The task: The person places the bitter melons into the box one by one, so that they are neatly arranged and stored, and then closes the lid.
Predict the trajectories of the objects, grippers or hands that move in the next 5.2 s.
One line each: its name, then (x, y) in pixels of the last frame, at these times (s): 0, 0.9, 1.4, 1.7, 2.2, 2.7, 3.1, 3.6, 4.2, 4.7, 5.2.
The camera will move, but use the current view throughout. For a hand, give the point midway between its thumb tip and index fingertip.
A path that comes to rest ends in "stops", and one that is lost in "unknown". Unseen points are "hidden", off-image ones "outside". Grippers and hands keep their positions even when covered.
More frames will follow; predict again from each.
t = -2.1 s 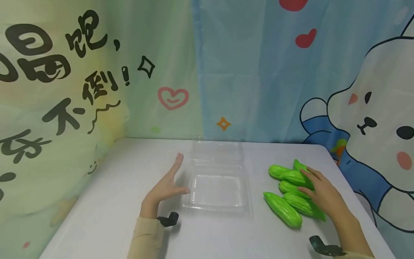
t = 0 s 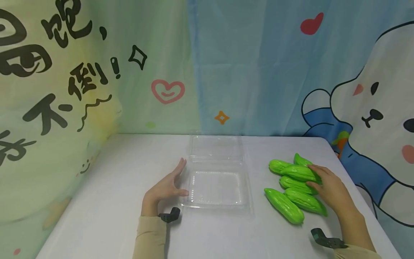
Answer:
green bitter melon: (299, 173) (300, 173) (299, 173) (297, 172) (293, 172) (287, 172) (283, 173) (278, 173) (270, 174) (263, 174) (257, 174)
right hand: (310, 174) (310, 173) (310, 173) (308, 173) (305, 172) (297, 172) (294, 173) (288, 174) (280, 173) (273, 173) (267, 173)

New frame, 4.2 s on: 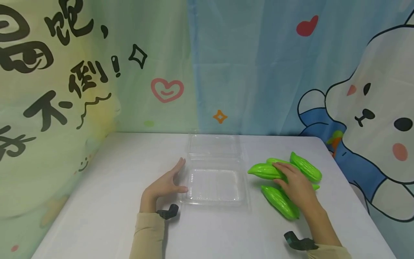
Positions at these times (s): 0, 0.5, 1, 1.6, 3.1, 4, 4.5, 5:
green bitter melon: (267, 171) (261, 171) (255, 171) (248, 170) (231, 164) (223, 166) (219, 167) (215, 169)
right hand: (276, 171) (270, 171) (264, 170) (257, 169) (242, 164) (232, 164) (229, 166) (226, 168)

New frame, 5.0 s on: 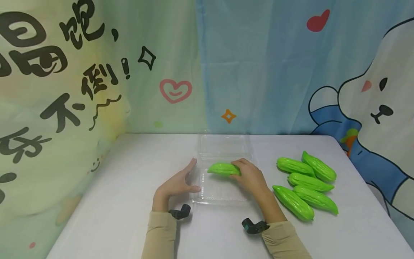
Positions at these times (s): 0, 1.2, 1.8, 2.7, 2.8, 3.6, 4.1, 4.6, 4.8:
right hand: (235, 168) (231, 169) (232, 168) (234, 169) (235, 169) (235, 169) (235, 164) (245, 155) (255, 154)

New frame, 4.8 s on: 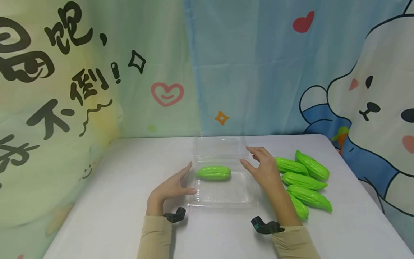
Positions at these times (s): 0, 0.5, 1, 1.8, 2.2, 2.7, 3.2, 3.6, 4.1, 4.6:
right hand: (248, 154) (272, 151) (308, 152) (330, 163) (330, 167) (327, 168) stops

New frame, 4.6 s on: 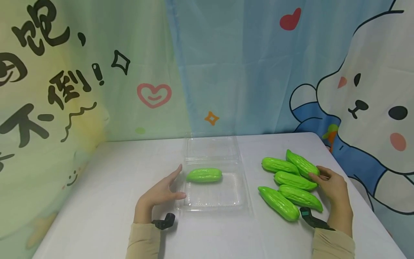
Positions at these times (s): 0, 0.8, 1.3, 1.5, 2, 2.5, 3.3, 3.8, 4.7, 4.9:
green bitter melon: (303, 165) (306, 162) (304, 159) (302, 157) (296, 154) (290, 153) (284, 152) (277, 152) (268, 152) (266, 152)
right hand: (316, 168) (319, 166) (317, 162) (316, 160) (309, 157) (304, 155) (298, 155) (291, 154) (282, 154) (280, 154)

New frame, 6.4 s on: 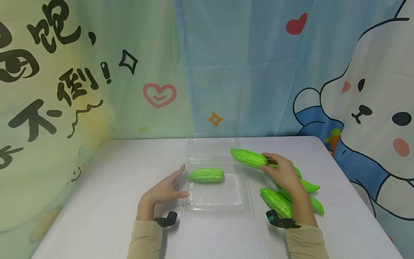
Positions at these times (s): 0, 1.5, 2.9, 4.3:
green bitter melon: (250, 158) (223, 170) (211, 178) (209, 184)
right hand: (264, 159) (239, 168) (228, 177) (225, 181)

